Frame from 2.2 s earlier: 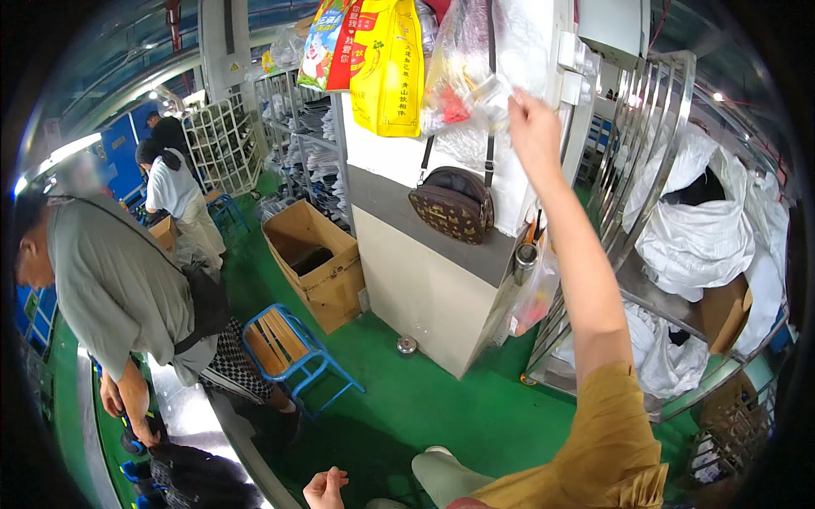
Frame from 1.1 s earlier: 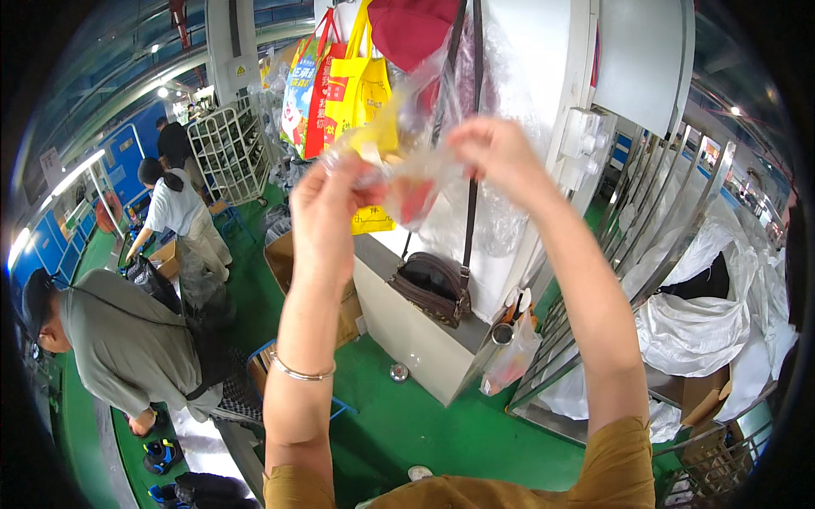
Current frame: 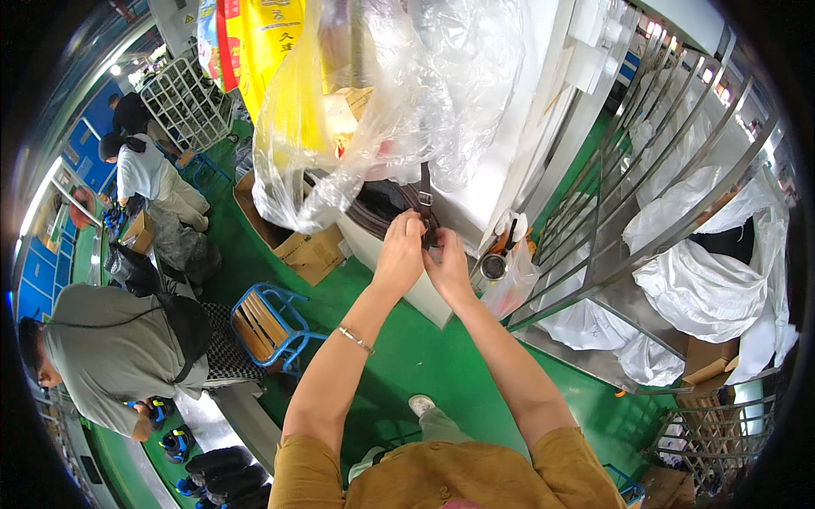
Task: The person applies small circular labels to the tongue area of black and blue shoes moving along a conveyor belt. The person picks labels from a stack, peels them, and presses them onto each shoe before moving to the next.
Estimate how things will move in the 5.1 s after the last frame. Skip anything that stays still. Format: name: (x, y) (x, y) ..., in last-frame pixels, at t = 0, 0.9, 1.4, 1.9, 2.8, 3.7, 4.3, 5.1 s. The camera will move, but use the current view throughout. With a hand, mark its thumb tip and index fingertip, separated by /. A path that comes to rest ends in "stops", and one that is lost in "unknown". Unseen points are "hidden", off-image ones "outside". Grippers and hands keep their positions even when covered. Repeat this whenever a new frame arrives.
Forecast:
brown patterned shoulder bag: (388, 211) (373, 245) (374, 247) (385, 243) (390, 244) (392, 238) (383, 242) (402, 230)
left hand: (413, 242)/(420, 228) (408, 272)/(411, 259) (408, 268)/(408, 262) (415, 272)/(417, 256) (409, 267)/(410, 259) (411, 260)/(412, 262) (330, 222)/(331, 217) outside
right hand: (423, 247)/(438, 229) (415, 246)/(420, 246) (416, 248)/(416, 251) (421, 252)/(419, 246) (421, 256)/(418, 246) (421, 257)/(416, 244) (433, 258)/(433, 250) (331, 403)/(328, 402)

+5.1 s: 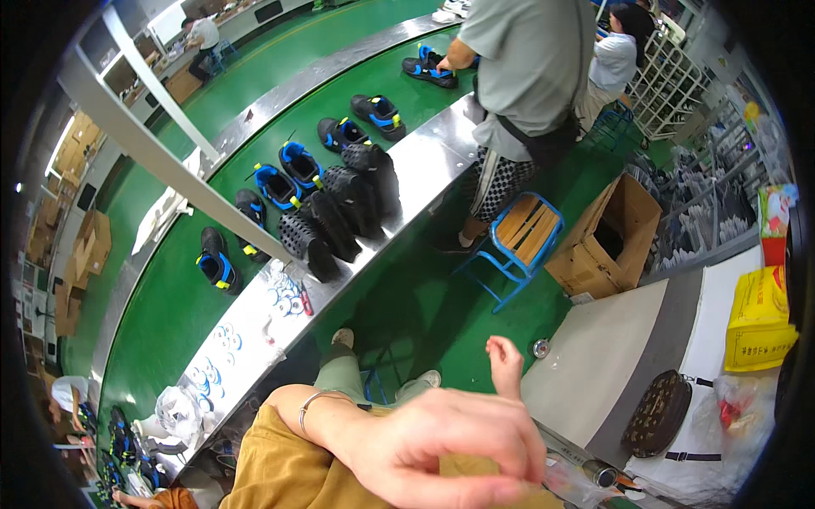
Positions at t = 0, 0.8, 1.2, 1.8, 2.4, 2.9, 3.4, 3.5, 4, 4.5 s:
round blue and white tag: hidden (228, 357) (228, 357) (228, 357) (228, 357) (232, 349) (236, 343) (235, 344) (230, 344) (219, 339)
left hand: (490, 488)/(505, 484) (250, 367)/(256, 359) (257, 364)/(252, 347) (274, 352)/(267, 335) (285, 349)/(278, 330) (244, 338)/(237, 329) (244, 337)/(242, 335) (242, 336)/(241, 337) (237, 338)/(236, 336) (227, 339)/(222, 337)
right hand: (492, 344)/(491, 340) (314, 314)/(310, 311) (272, 294)/(279, 293) (274, 295)/(277, 294) (256, 265)/(258, 266) (244, 315)/(246, 317) (246, 328)/(250, 329) (242, 332)/(246, 332) (238, 332)/(241, 332) (229, 334)/(227, 330)

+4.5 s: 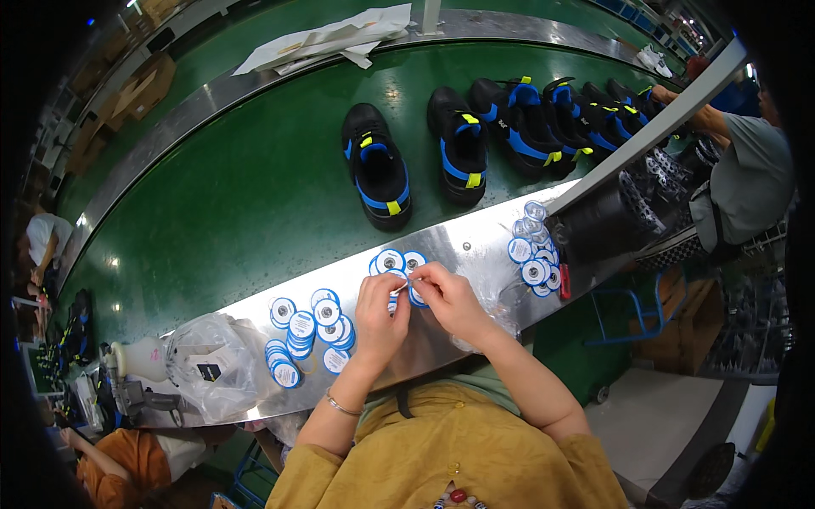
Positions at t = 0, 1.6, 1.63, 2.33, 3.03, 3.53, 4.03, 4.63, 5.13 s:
round blue and white tag: (399, 289) hidden hidden hidden hidden (336, 216) (340, 215) (332, 252) (332, 252)
left hand: (403, 289)/(403, 285) (370, 220)/(373, 219) (373, 219)/(376, 219) (379, 198)/(379, 204) (359, 211)/(362, 203) (361, 213)/(356, 204) (361, 215)/(356, 205) (315, 238)/(316, 238) (304, 249)/(295, 241)
right hand: (417, 284)/(412, 275) (399, 219)/(398, 217) (398, 219)/(397, 217) (399, 193)/(398, 191) (373, 205)/(371, 199) (368, 210)/(363, 198) (367, 219)/(358, 199) (498, 213)/(495, 203) (506, 242)/(507, 241)

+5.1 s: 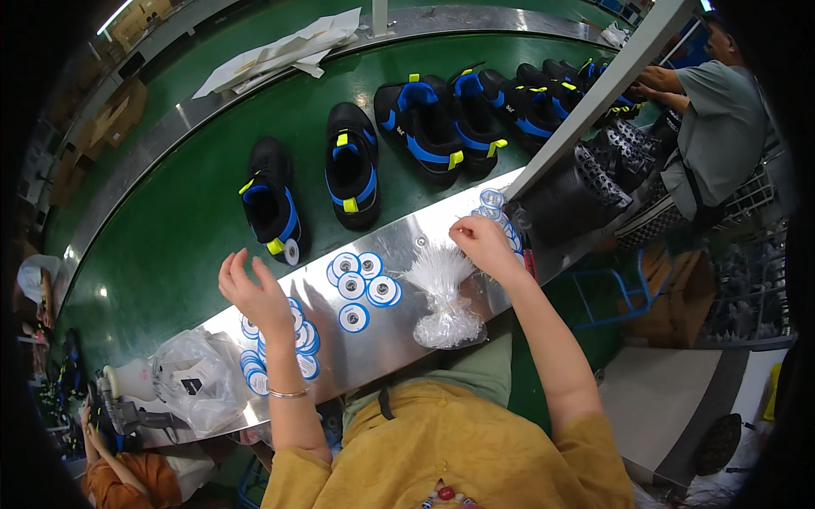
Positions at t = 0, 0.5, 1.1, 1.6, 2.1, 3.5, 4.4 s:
round blue and white tag: (352, 286) (352, 286) (352, 286) (360, 285) (362, 288) (432, 256) (433, 183)
left hand: (263, 258)/(255, 251) (467, 317)/(469, 290) (362, 284)/(346, 271) (359, 283)/(353, 285) (360, 289)/(355, 282) (425, 240)/(423, 234) (426, 177)/(426, 178)
right hand: (454, 235)/(456, 234) (439, 237)/(440, 235) (436, 226)/(436, 227) (429, 249)/(429, 250) (417, 269)/(421, 272) (436, 243)/(434, 239) (467, 188)/(464, 183)

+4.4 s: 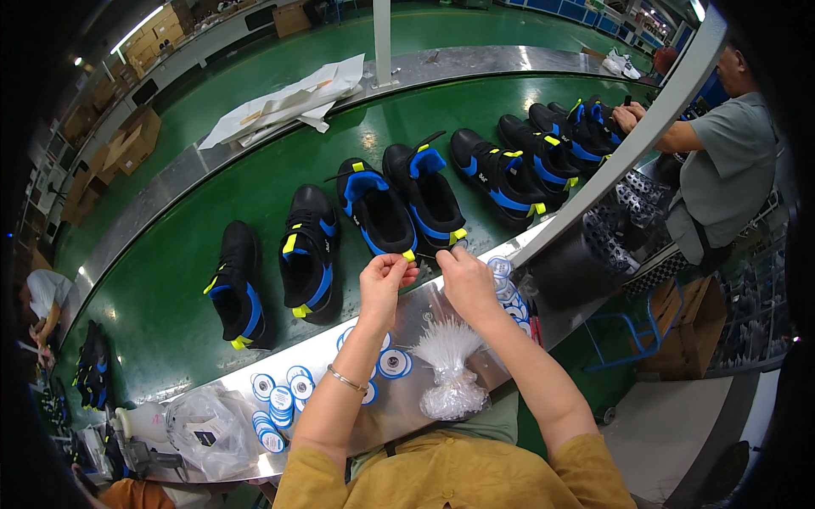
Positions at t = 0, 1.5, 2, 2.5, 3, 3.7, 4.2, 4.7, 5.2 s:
round blue and white tag: (410, 265) (411, 264) (409, 268) (402, 270) (410, 278) (419, 288) stops
black and blue shoe: (376, 210) (376, 210) (376, 210) (376, 210) (363, 211) (388, 226) (379, 225) (379, 224) (375, 214)
left hand: (404, 258)/(405, 257) (402, 254)/(402, 256) (396, 259)/(393, 258) (395, 261)/(391, 241) (403, 264)/(391, 238) (379, 198)/(374, 182) (369, 221)/(365, 201) (369, 236)/(357, 210) (383, 237)/(360, 210)
right hand: (448, 267)/(444, 263) (410, 246)/(410, 245) (399, 253)/(403, 251) (397, 260)/(403, 258) (422, 243)/(418, 222) (400, 211)/(402, 183) (399, 230)/(396, 226) (381, 219)/(371, 213) (396, 236)/(388, 222)

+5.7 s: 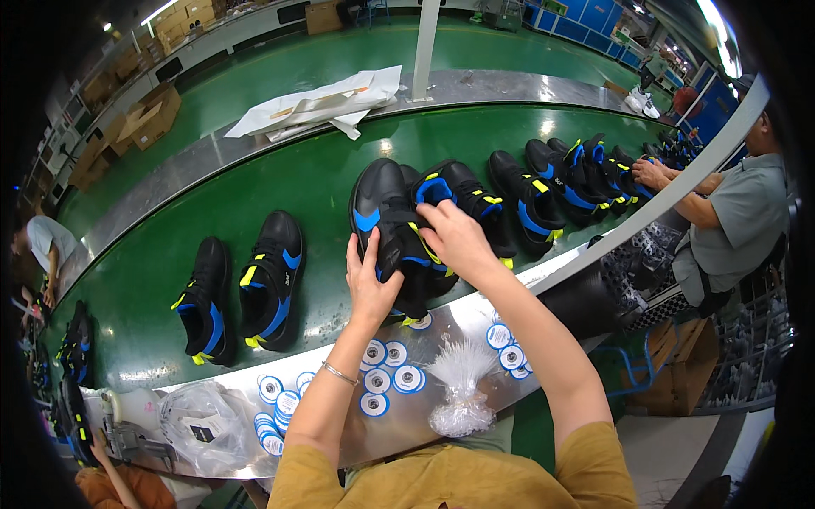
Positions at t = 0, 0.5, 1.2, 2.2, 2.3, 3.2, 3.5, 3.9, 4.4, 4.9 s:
round blue and white tag: (419, 319) (407, 340) (406, 343) hidden hidden hidden hidden hidden hidden hidden
black and blue shoe: (392, 233) (371, 239) (359, 246) (311, 248) stops
black and blue shoe: (433, 210) (433, 210) (433, 210) (403, 239) (401, 239) (389, 249) (384, 253) (379, 254) (374, 249) (365, 254)
left hand: (394, 273)/(375, 229) (391, 278)/(355, 238) (376, 279)/(363, 248) (384, 246)/(374, 217) (374, 247)/(366, 220) (374, 255)/(377, 236) (374, 258)/(371, 247) (371, 257)/(368, 234) (352, 270)/(356, 252) (331, 284)/(333, 268)
right hand: (425, 230)/(423, 209) (415, 258)/(392, 233) (397, 262)/(379, 238) (415, 234)/(417, 212) (416, 232)/(411, 220) (404, 233)/(392, 231) (393, 237)/(380, 230) (392, 249)/(384, 232) (398, 226)/(396, 221) (390, 265)/(386, 261)

